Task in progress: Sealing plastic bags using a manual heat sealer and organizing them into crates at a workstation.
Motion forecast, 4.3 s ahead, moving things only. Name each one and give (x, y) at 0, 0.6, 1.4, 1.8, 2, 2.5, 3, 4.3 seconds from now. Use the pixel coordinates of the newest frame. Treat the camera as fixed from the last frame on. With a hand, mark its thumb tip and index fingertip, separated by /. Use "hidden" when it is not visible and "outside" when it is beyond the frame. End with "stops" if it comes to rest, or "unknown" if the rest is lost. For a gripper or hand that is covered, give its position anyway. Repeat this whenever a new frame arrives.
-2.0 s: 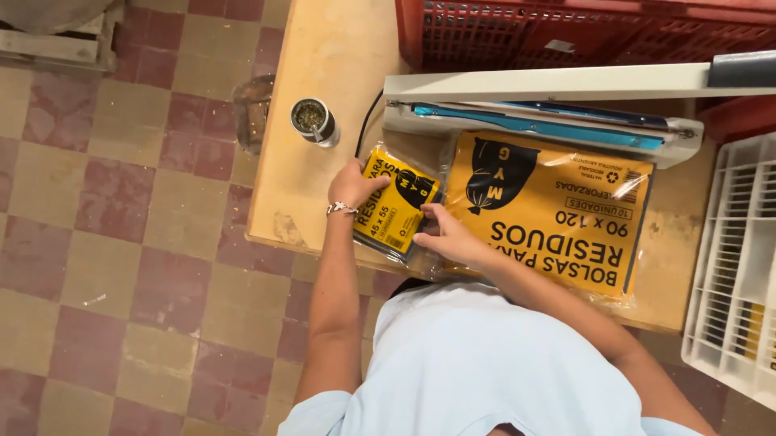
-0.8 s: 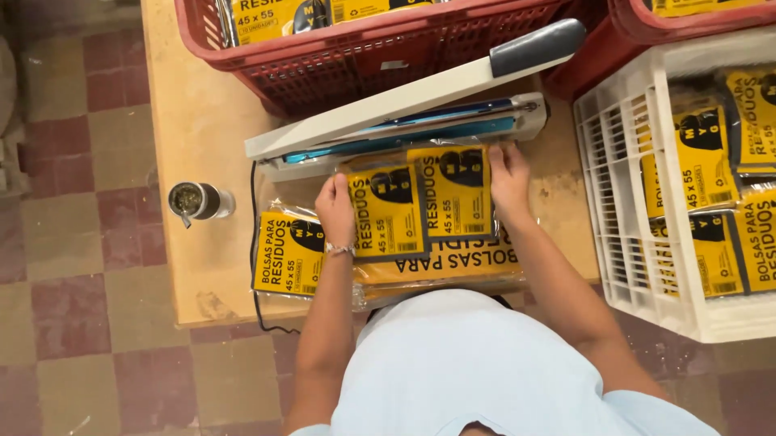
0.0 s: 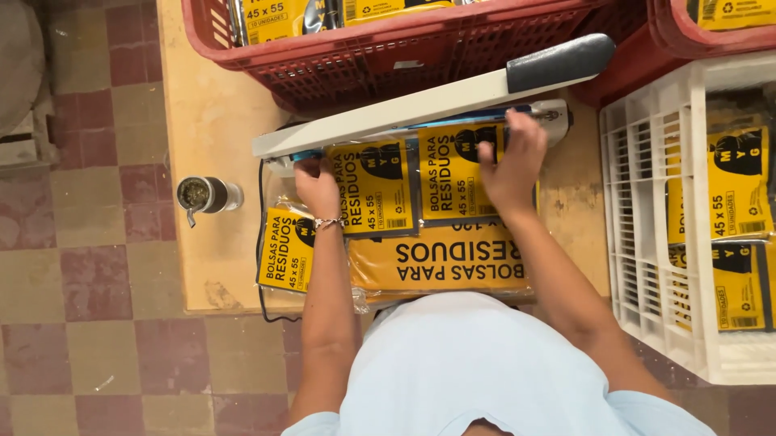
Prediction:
manual heat sealer with lever arm: (418, 115) (418, 115) (410, 122) (403, 128) (406, 127) (409, 128) (407, 131) (413, 123)
small yellow pack of trash bags: (371, 188) (371, 185) (373, 184) (372, 189) (373, 187) (373, 185) (369, 188) (404, 221)
small yellow pack of trash bags: (460, 173) (464, 174) (466, 174) (466, 174) (466, 174) (466, 174) (466, 174) (469, 204)
left hand: (326, 158)/(322, 160) (321, 156)/(314, 161) (323, 159)/(317, 164) (324, 157)/(316, 162) (332, 164)/(318, 166) (350, 177)/(333, 178) (349, 184)/(325, 181) (396, 227)/(377, 203)
right hand: (476, 142)/(497, 116) (427, 205)/(436, 160) (484, 75)/(517, 92) (467, 94)/(497, 86) (462, 101)/(498, 89) (466, 101)/(503, 91) (465, 108)/(502, 100) (467, 209)/(471, 187)

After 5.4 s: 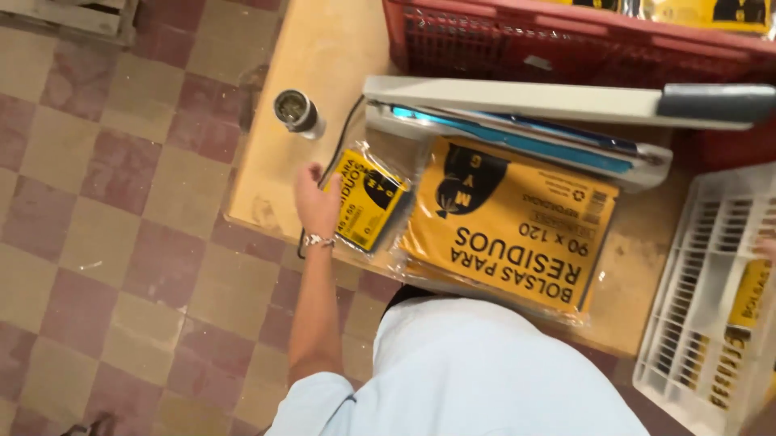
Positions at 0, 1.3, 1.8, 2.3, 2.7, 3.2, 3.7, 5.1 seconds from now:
mate cup with metal straw: (297, 113) (187, 324) (158, 354) (141, 351) (156, 334) (185, 295) (259, 164) (283, 159)
small yellow pack of trash bags: (366, 201) (366, 201) (366, 201) (360, 206) (349, 206) (350, 192) (371, 182) (541, 227)
small yellow pack of trash bags: hidden hidden hidden hidden hidden hidden (310, 210) (387, 201)
left hand: (341, 175)/(321, 168) (216, 357)/(175, 284) (185, 386)/(142, 313) (161, 381)/(133, 308) (178, 355)/(143, 294) (210, 326)/(167, 262) (281, 179)/(246, 152) (377, 198)/(375, 196)
right hand: (729, 252)/(724, 208) (348, 208)/(324, 188) (349, 206)/(328, 192) (350, 203)/(336, 194) (342, 200)/(339, 203) (339, 200)/(336, 195) (344, 206)/(354, 215) (562, 227)/(567, 206)

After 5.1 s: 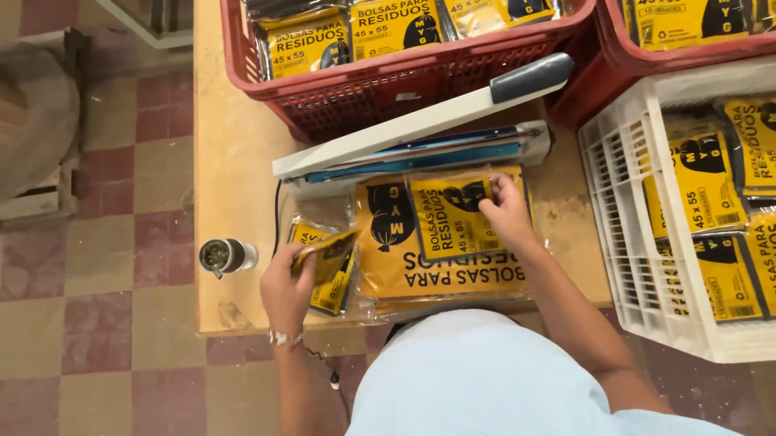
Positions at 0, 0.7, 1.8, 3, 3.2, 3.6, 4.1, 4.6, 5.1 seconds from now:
manual heat sealer with lever arm: (418, 136) (418, 136) (418, 136) (418, 136) (415, 133) (410, 149) (410, 156) stops
small yellow pack of trash bags: (458, 218) (469, 190) stops
small yellow pack of trash bags: (325, 251) (384, 209) (380, 202) (381, 202) (381, 199) (381, 201) stops
left hand: (313, 253)/(310, 251) (347, 182)/(347, 177) (337, 176)/(331, 175) (336, 178)/(329, 180) (335, 179)/(329, 180) (336, 181)/(328, 185) (350, 191)/(334, 192) (359, 193)/(344, 193) (353, 203)/(337, 202)
right hand: (479, 211)/(474, 191) (491, 158)/(502, 143) (471, 165)/(471, 143) (432, 161)/(435, 147) (437, 83)/(460, 78) (459, 116)/(473, 114) (454, 125)/(462, 116) (455, 131)/(464, 124) (454, 130)/(464, 123)

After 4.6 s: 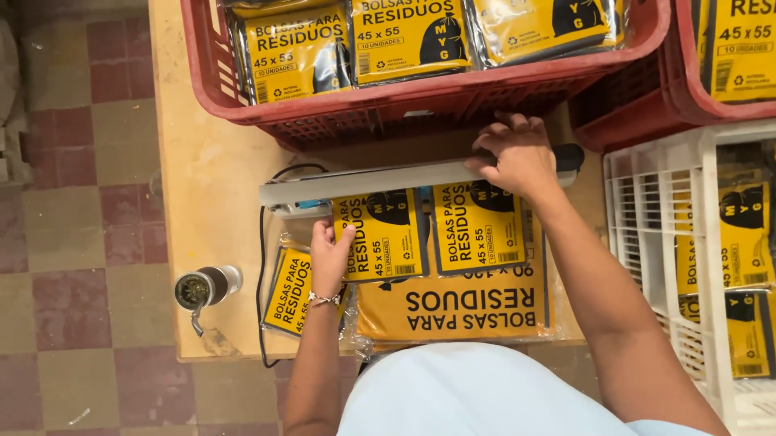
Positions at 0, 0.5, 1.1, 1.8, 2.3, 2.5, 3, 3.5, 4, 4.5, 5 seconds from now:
manual heat sealer with lever arm: (415, 178) (415, 177) (413, 190) (427, 189) stops
small yellow pack of trash bags: (479, 225) (479, 225) (479, 225) (461, 235) (515, 295) (560, 262) outside hidden hidden hidden hidden
small yellow pack of trash bags: (378, 236) (377, 236) (373, 235) (365, 289) (463, 293) (534, 307) outside hidden hidden hidden hidden
small yellow pack of trash bags: (293, 292) (293, 292) (293, 292) (293, 292) (293, 292) (293, 292) (293, 292) (313, 288) (323, 293) (371, 350) (403, 371)
small yellow pack of trash bags: hidden hidden hidden hidden hidden hidden hidden hidden hidden (368, 316) (404, 355)
left hand: (356, 229)/(338, 221) (348, 237)/(330, 229) (356, 239)/(335, 226) (342, 290)/(339, 281) (457, 301)/(409, 264) (508, 316)/(490, 286) (486, 315)/(483, 303) (318, 284)/(284, 273) (303, 280)/(289, 274) (317, 379)/(320, 370) (334, 395)/(342, 368)
right hand: (469, 163)/(479, 150) (468, 161)/(478, 149) (479, 164)/(477, 140) (479, 242)/(491, 220) (540, 295)/(538, 271) (571, 331)/(577, 303) outside (695, 260)/(693, 222) (409, 351)/(399, 328) (413, 321)/(402, 282) (451, 335)/(444, 331)

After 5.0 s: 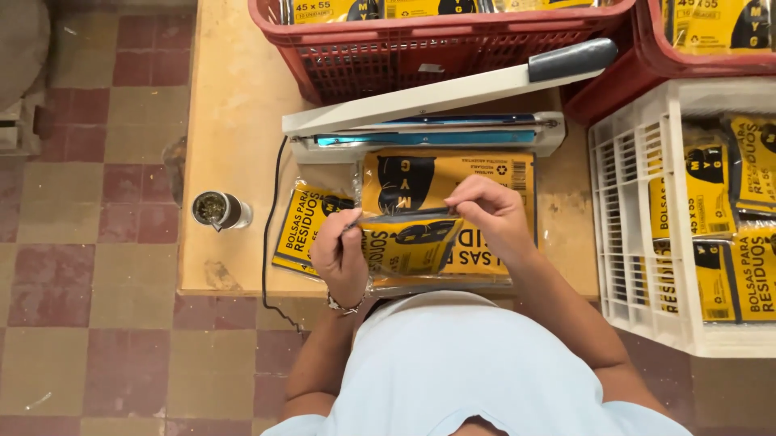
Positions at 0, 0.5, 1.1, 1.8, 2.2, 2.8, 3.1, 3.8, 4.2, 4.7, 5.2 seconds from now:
manual heat sealer with lever arm: (434, 108) (434, 108) (434, 108) (434, 108) (434, 108) (434, 108) (434, 108) (426, 111) (420, 118) stops
small yellow pack of trash bags: (409, 245) (403, 232) (395, 220) (382, 174) (381, 175) (382, 175) (382, 174) (382, 171) (382, 181) stops
small yellow pack of trash bags: (412, 216) (486, 167) (474, 201) (469, 164) stops
left hand: (352, 224)/(359, 208) (353, 204)/(366, 202) (370, 202)/(366, 200) (344, 142)/(344, 143) (342, 144)/(342, 144) (345, 144)/(343, 145) (344, 144)/(343, 144) (347, 147)/(345, 149) (347, 156)/(346, 165) (355, 157)/(348, 174) (358, 161)/(347, 170)
right hand: (455, 206)/(449, 201) (536, 149)/(536, 149) (516, 176)/(530, 149) (514, 126)/(523, 109) (511, 126)/(519, 108) (427, 171)/(437, 138) (429, 167)/(440, 130) (487, 85)/(510, 92) (467, 101)/(490, 92) (472, 86)/(490, 88) (465, 104)/(490, 91)

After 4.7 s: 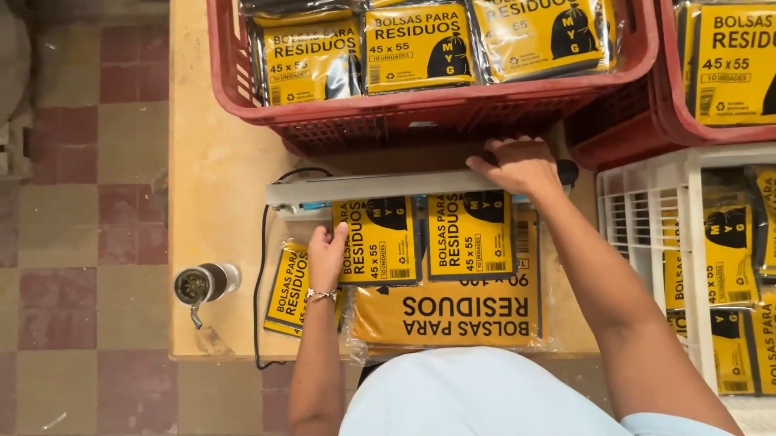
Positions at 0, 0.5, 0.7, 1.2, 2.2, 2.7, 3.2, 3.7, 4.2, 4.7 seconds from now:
manual heat sealer with lever arm: (416, 184) (416, 187) (415, 188) (416, 187) (434, 187) stops
small yellow pack of trash bags: (375, 240) (376, 240) (375, 241) (376, 241) (426, 267) (558, 305) (766, 360) (724, 336) (708, 313) (708, 313)
small yellow pack of trash bags: (469, 233) (469, 233) (469, 233) (469, 233) (486, 275) (582, 284) (741, 377) hidden hidden hidden
left hand: (344, 225)/(338, 243) (348, 230)/(337, 232) (349, 234)/(341, 231) (357, 242)/(345, 233) (406, 272)/(382, 244) (540, 288)/(542, 270) (510, 308)/(514, 294) (406, 60)/(402, 51) outside outside
right hand: (467, 160)/(488, 152) (461, 177)/(488, 155) (462, 178)/(488, 155) (464, 179)/(490, 154) (484, 273)/(486, 269) (605, 350)/(626, 322) outside (735, 356)/(750, 341) (728, 328)/(775, 312) (720, 320)/(722, 310)

